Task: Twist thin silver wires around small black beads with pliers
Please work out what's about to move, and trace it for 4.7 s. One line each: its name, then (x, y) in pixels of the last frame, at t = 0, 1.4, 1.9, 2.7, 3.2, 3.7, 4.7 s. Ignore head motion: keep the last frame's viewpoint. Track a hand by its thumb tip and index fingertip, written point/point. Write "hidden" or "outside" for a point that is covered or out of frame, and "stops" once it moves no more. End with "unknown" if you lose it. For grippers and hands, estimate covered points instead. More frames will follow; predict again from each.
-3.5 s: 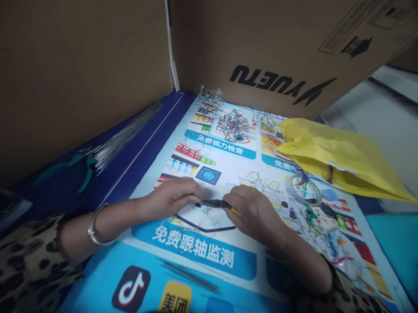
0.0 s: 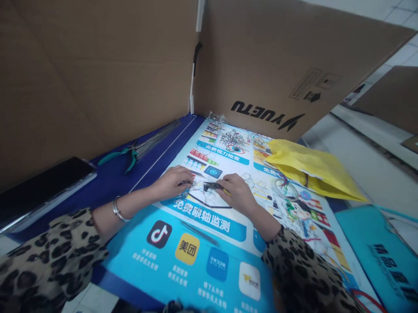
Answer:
yellow-handled pliers: (218, 186) (216, 188) (218, 187) (220, 182) (222, 181) stops
left hand: (191, 184)/(194, 185) (198, 186)/(199, 187) (201, 189)/(201, 191) (197, 189)/(199, 191) (184, 174)/(189, 171) (177, 171)/(184, 170) (192, 211)/(202, 212)
right hand: (218, 190)/(216, 184) (218, 192)/(217, 186) (218, 192)/(216, 183) (219, 186)/(218, 179) (221, 186)/(219, 179) (217, 196)/(211, 189) (211, 197)/(206, 194)

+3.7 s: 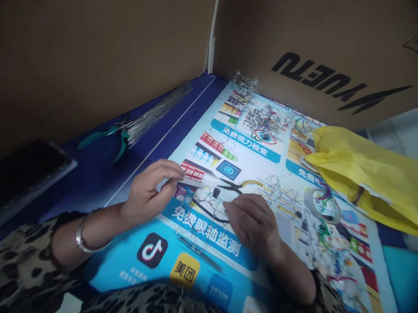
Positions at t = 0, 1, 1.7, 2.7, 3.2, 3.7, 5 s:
left hand: (176, 180)/(186, 182) (192, 239)/(207, 242) (199, 217)/(211, 199) (197, 214)/(206, 195) (193, 206)/(201, 202) (190, 192)/(198, 188) (192, 195)/(198, 191)
right hand: (230, 213)/(222, 207) (221, 211)/(215, 203) (225, 226)/(216, 202) (231, 217)/(216, 195) (238, 199)/(225, 187) (238, 199)/(229, 191) (236, 201)/(225, 195)

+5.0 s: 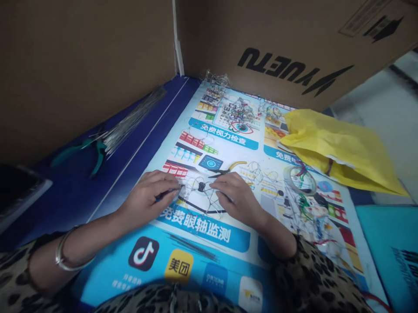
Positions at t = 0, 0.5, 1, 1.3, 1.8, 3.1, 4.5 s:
right hand: (220, 191)/(208, 187) (220, 192)/(208, 188) (223, 190)/(211, 185) (231, 184)/(219, 182) (232, 183)/(220, 182) (217, 205)/(210, 184) (224, 205)/(211, 185)

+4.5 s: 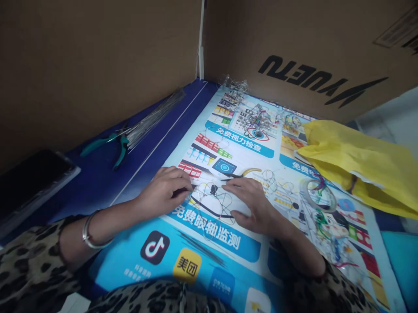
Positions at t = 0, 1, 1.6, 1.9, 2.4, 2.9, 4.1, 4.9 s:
left hand: (187, 190)/(192, 192) (195, 219)/(204, 207) (197, 257)/(211, 255) (199, 264)/(216, 252) (198, 266)/(218, 255) (196, 275)/(221, 238) (195, 261)/(218, 229) (198, 215)/(207, 191)

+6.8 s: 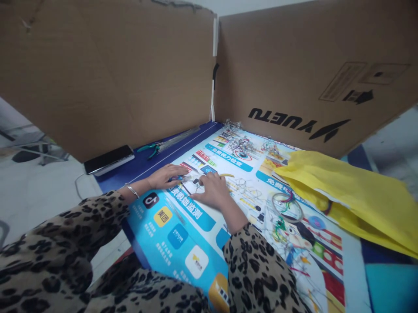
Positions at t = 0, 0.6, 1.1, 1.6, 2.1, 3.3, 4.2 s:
looped silver wire ornament: (191, 184) (190, 182) (190, 181) (193, 183) (195, 183) (205, 151) (218, 149)
left hand: (181, 182)/(189, 174) (177, 176)/(183, 171) (176, 178)/(179, 173) (180, 194)/(189, 179) (179, 194)/(189, 179) (184, 189)/(195, 172) (216, 155)/(220, 149)
right hand: (190, 196)/(201, 185) (191, 194)/(201, 185) (203, 180)/(199, 173) (200, 188)/(197, 172) (205, 183)/(201, 172) (206, 155)/(205, 155) (220, 153)/(218, 149)

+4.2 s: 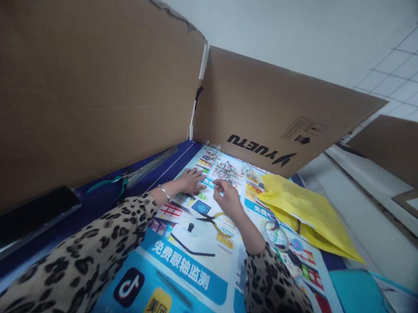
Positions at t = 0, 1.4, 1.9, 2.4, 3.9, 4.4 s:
left hand: (205, 187)/(206, 177) (179, 243)/(190, 225) (177, 238)/(188, 218) (177, 237)/(184, 230) (182, 226)/(188, 221) (180, 237)/(184, 235)
right hand: (216, 189)/(211, 183) (187, 251)/(188, 229) (226, 237)/(221, 226) (233, 238)/(232, 236) (181, 293)/(182, 283) (184, 288)/(186, 292)

